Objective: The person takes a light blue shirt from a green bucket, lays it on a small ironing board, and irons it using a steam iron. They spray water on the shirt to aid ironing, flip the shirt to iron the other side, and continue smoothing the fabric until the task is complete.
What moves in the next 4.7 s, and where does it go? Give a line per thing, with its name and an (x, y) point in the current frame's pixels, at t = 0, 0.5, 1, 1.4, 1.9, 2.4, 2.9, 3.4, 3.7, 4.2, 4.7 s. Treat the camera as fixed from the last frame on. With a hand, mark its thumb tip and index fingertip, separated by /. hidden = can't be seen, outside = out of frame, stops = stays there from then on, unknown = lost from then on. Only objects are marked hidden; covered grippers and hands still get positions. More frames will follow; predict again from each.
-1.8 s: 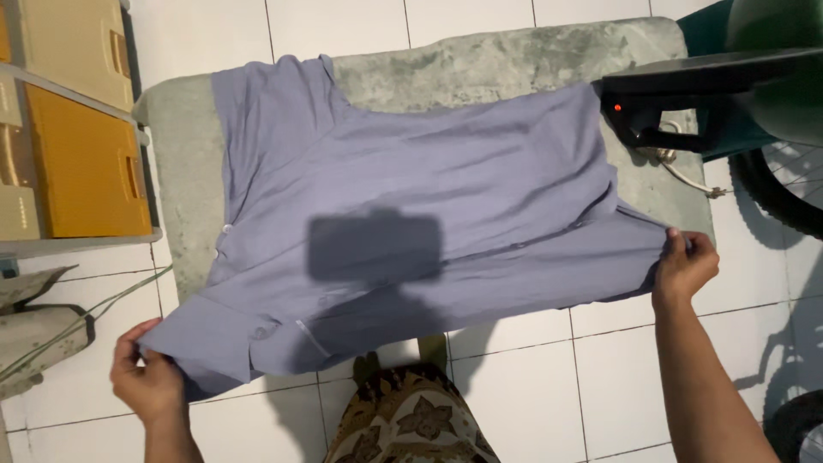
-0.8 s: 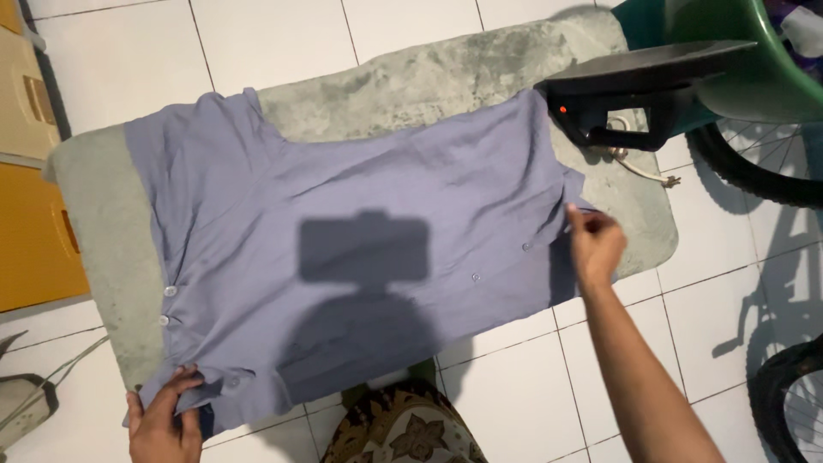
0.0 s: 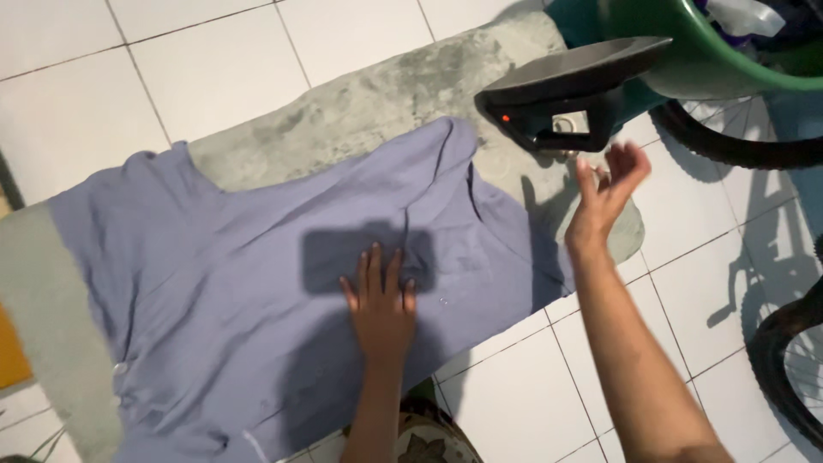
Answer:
light blue shirt: (302, 296) (294, 281) (305, 273) (309, 266) (309, 272) (314, 279) stops
black clothes iron: (563, 96) (585, 42) (567, 38) (574, 40) stops
left hand: (409, 284)/(395, 254) (426, 283)/(399, 255) (458, 243)/(452, 241) (437, 243)/(436, 246) (555, 268)/(533, 243) (386, 342)/(384, 316) (353, 368)/(371, 342) (295, 250)/(289, 226) (286, 218)/(267, 175) (181, 284)/(134, 264) (103, 279)/(113, 286)
right hand: (577, 165)/(614, 151) (607, 54)/(616, 56) (594, 62)/(636, 32) (481, 228)/(478, 207) (528, 133)/(532, 122) (563, 213)/(584, 202) (616, 218)/(617, 221) (500, 145)/(506, 128) (453, 114)/(454, 108) (381, 176)/(384, 133) (391, 173)/(393, 133)

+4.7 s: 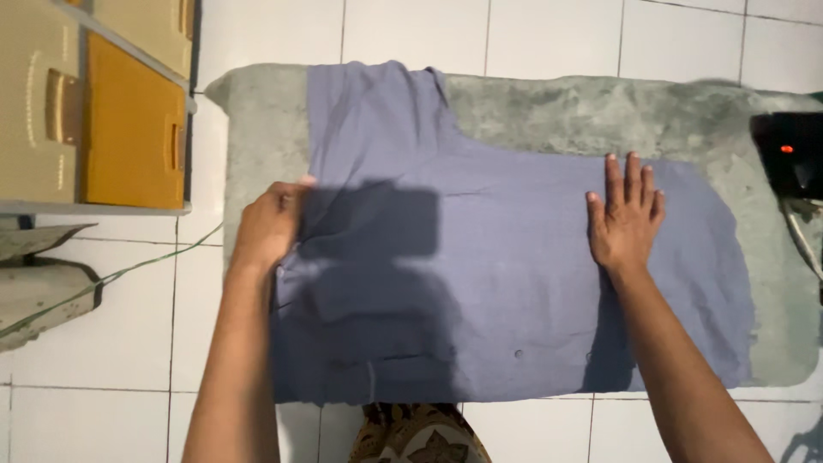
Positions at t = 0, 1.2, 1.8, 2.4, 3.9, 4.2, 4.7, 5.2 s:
light blue shirt: (482, 264) (481, 255) (472, 256) (491, 229) (516, 220) (510, 212) (504, 220) (468, 230)
black clothes iron: (795, 154) (795, 154) (795, 154) (795, 154) outside outside (526, 190) (482, 193)
left hand: (302, 185)/(301, 194) (247, 333)/(250, 354) (273, 310)/(227, 312) (423, 259)/(391, 219) (497, 201)/(477, 155) (489, 196)/(461, 150) (356, 238)/(322, 211) (316, 199)/(291, 190)
right hand: (590, 195)/(613, 157) (601, 192)/(624, 155) (600, 195)/(637, 156) (657, 238)/(697, 203) outside outside (487, 207)/(518, 170) (423, 213)/(452, 180)

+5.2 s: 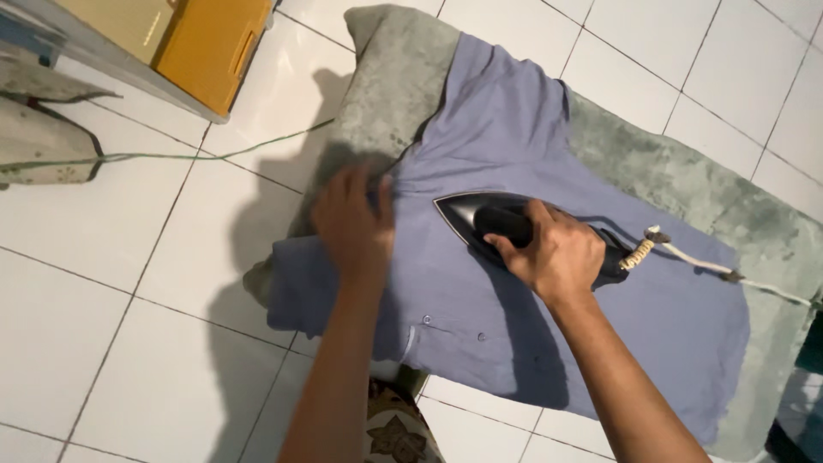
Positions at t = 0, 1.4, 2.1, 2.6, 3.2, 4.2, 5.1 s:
light blue shirt: (534, 270) (526, 235) (531, 233) (532, 235) (528, 241) (509, 230) (518, 236)
black clothes iron: (527, 237) (483, 190) (484, 180) (491, 192) (455, 200) (440, 227) (449, 263)
left hand: (394, 186)/(370, 167) (403, 122)/(405, 116) (394, 132)/(391, 127) (391, 132)/(389, 128) (387, 131)/(383, 126) (334, 213)/(322, 206) (356, 249)/(347, 211)
right hand: (489, 238)/(531, 219) (455, 189)/(499, 174) (458, 180)/(505, 171) (467, 195)/(508, 177) (429, 199)/(472, 180) (417, 237)/(446, 206) (425, 270)/(455, 244)

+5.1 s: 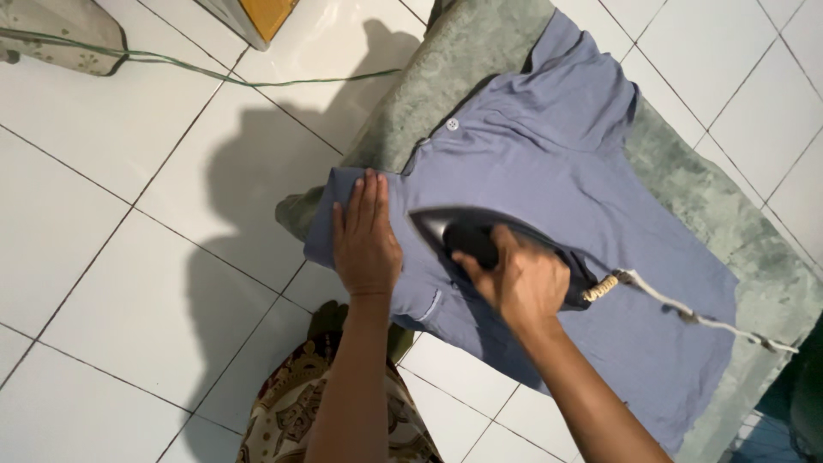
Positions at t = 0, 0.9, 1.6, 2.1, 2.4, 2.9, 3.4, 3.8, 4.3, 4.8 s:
black clothes iron: (499, 255) (605, 212) (530, 274) (547, 272) (551, 265) (597, 253) (593, 273) (618, 217) (619, 261) (644, 221)
left hand: (379, 218)/(380, 176) (396, 209)/(392, 178) (396, 205)/(396, 172) (396, 205)/(399, 169) (397, 202)/(398, 169) (394, 199)/(398, 164) (393, 196)/(396, 163) (392, 196)/(392, 163) stops
right hand: (455, 256)/(493, 236) (578, 188)/(621, 193) (489, 295)/(517, 268) (522, 318)/(535, 290) (525, 314)/(534, 283) (592, 315)/(573, 285) (576, 328)/(575, 300) (581, 205)/(622, 198) (597, 230)/(636, 240) (626, 189)/(662, 199)

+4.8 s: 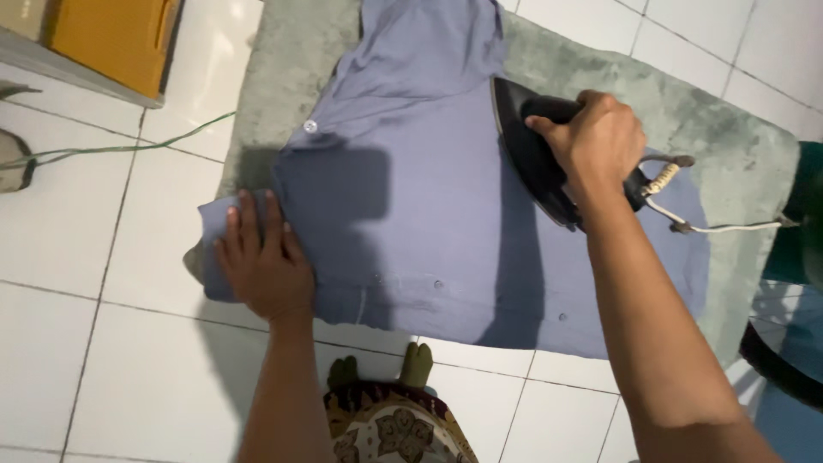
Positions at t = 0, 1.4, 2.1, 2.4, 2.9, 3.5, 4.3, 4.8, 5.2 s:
light blue shirt: (469, 208) (473, 218) (466, 213) (466, 219) (457, 231) (445, 233) (467, 205) (460, 200) (456, 193)
black clothes iron: (563, 152) (523, 201) (505, 224) (412, 234) (387, 230) (361, 204) (559, 185) (595, 254) (586, 263)
left hand: (284, 225)/(271, 196) (283, 231)/(270, 202) (276, 234)/(263, 201) (268, 246)/(245, 199) (266, 243)/(252, 204) (269, 246)/(259, 203) (270, 237)/(259, 193) (266, 229)/(261, 184) (457, 232)/(451, 190)
right hand: (531, 127)/(575, 122) (483, 183)/(524, 178) (464, 246)/(492, 215) (381, 275)/(402, 238) (366, 281)/(379, 242) (316, 212)/(349, 181) (517, 174)/(561, 159) (556, 263)/(588, 232) (571, 313)/(575, 283)

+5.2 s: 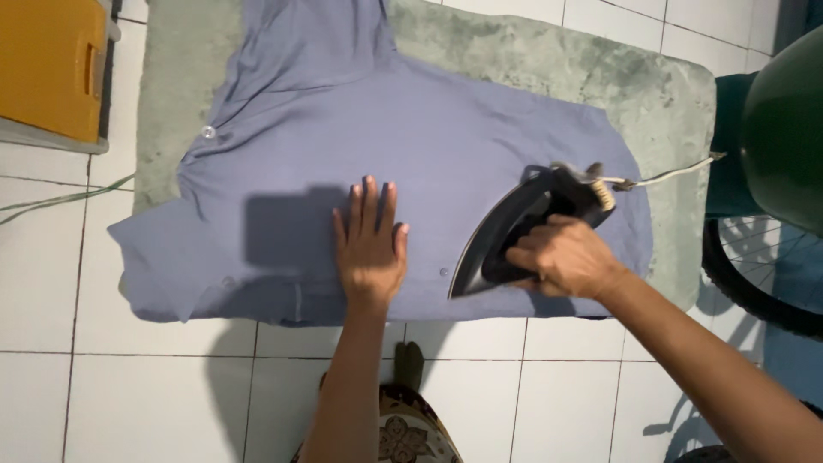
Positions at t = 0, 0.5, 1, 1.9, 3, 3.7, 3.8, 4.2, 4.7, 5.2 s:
black clothes iron: (530, 234) (541, 217) (574, 152) (486, 145) (564, 189) (593, 142) (594, 143) (595, 146) (603, 211) (672, 272)
left hand: (401, 224)/(387, 185) (407, 230)/(394, 189) (404, 233)/(390, 193) (402, 228)/(389, 191) (399, 225)/(387, 186) (397, 224)/(387, 185) (397, 224)/(387, 185) (400, 225)/(390, 186) (400, 228)/(390, 186) (400, 226)/(406, 182)
right hand: (523, 286)/(522, 255) (511, 251)/(528, 222) (537, 136)/(575, 118) (451, 127)/(487, 120) (537, 153)/(579, 158) (566, 114)/(606, 112) (564, 120)/(603, 111) (561, 125)/(600, 113) (565, 202)/(597, 181) (654, 240)/(690, 246)

